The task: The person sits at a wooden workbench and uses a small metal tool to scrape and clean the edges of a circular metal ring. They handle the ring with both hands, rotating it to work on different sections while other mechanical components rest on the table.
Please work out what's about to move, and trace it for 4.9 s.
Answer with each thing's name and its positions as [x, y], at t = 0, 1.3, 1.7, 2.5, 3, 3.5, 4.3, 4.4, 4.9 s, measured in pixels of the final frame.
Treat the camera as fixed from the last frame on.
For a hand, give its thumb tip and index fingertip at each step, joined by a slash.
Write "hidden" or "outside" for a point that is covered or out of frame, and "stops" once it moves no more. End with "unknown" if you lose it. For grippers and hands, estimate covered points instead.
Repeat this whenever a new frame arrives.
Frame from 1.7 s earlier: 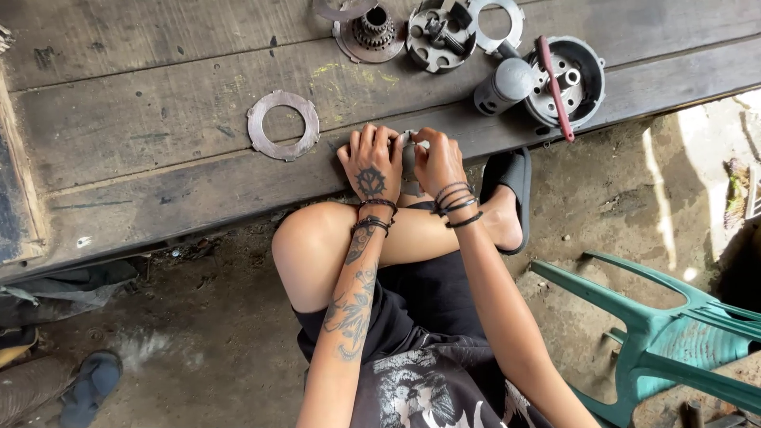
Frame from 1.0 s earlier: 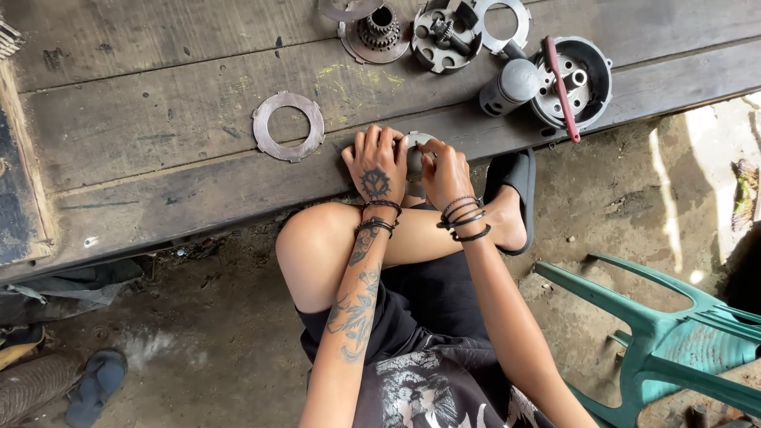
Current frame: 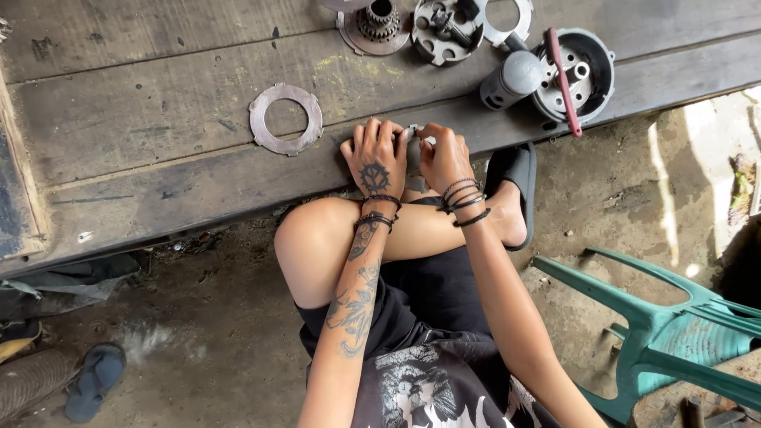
grey grooved clutch plate ring: [411, 159] [413, 159] [418, 160] [422, 159] [420, 157] [446, 196] stops
small dark-handled metal scraping tool: [426, 144] hidden [459, 182] [470, 213] [478, 214] [515, 254] [554, 297] [563, 308] [566, 327]
left hand: [404, 127]/[396, 141] [403, 127]/[395, 140] [404, 130]/[394, 140] [412, 135]/[397, 133] [403, 127]/[397, 123] [449, 230]/[442, 224] [538, 364]/[534, 350] [539, 372]/[538, 356] [553, 367]/[533, 352]
right hand: [422, 143]/[417, 138] [425, 149]/[421, 145] [452, 177]/[444, 159] [474, 205]/[463, 199] [482, 206]/[471, 202] [504, 241]/[483, 266] [554, 291]/[501, 310] [566, 301]/[507, 314] [567, 319]/[497, 315]

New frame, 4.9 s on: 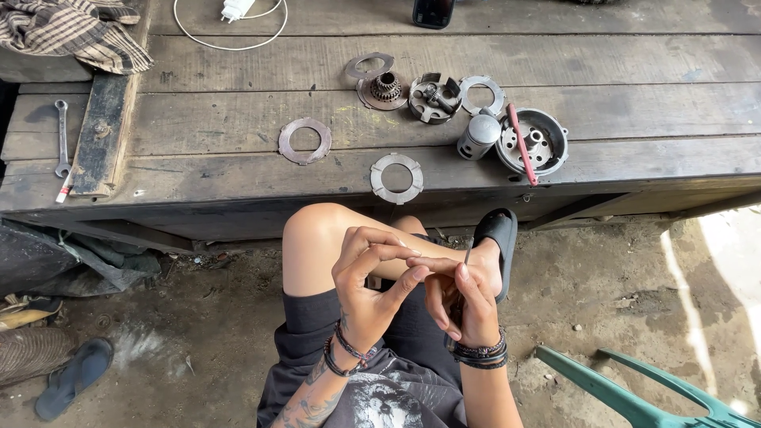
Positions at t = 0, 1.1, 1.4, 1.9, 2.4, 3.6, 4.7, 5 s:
small dark-handled metal scraping tool: [464, 271] [460, 289] [461, 295] [460, 319] [466, 328] [457, 330] [403, 334] [403, 335]
left hand: [426, 262]/[416, 256] [429, 277]/[422, 266] [429, 287]/[419, 283] [435, 301]/[430, 292] [443, 305]/[432, 288] [405, 261]/[428, 256] [380, 271]/[459, 274] [390, 279]/[461, 291]
right hand: [464, 263]/[411, 257] [461, 285]/[409, 276] [461, 295]/[411, 288] [465, 315]/[413, 298] [476, 318]/[419, 293] [460, 335]/[435, 263] [380, 385]/[386, 284] [383, 384]/[386, 287]

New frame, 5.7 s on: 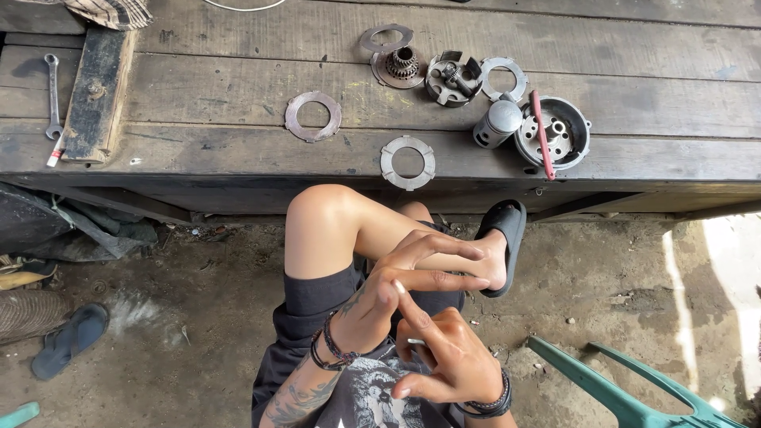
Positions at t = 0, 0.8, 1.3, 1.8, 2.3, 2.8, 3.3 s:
small dark-handled metal scraping tool: [421, 344] [425, 344] [452, 336] [445, 310] [420, 283] [470, 272] [461, 236]
left hand: [395, 285]/[483, 293] [400, 273]/[475, 279] [395, 285]/[472, 261] [398, 257]/[427, 210] [404, 238]/[404, 243] [400, 236]/[402, 244] [407, 209]/[409, 216]
right hand: [399, 394]/[399, 291] [411, 394]/[396, 287] [463, 348]/[413, 269] [424, 306]/[410, 260] [420, 275]/[409, 252] [487, 311]/[458, 265] [419, 221]/[414, 209]

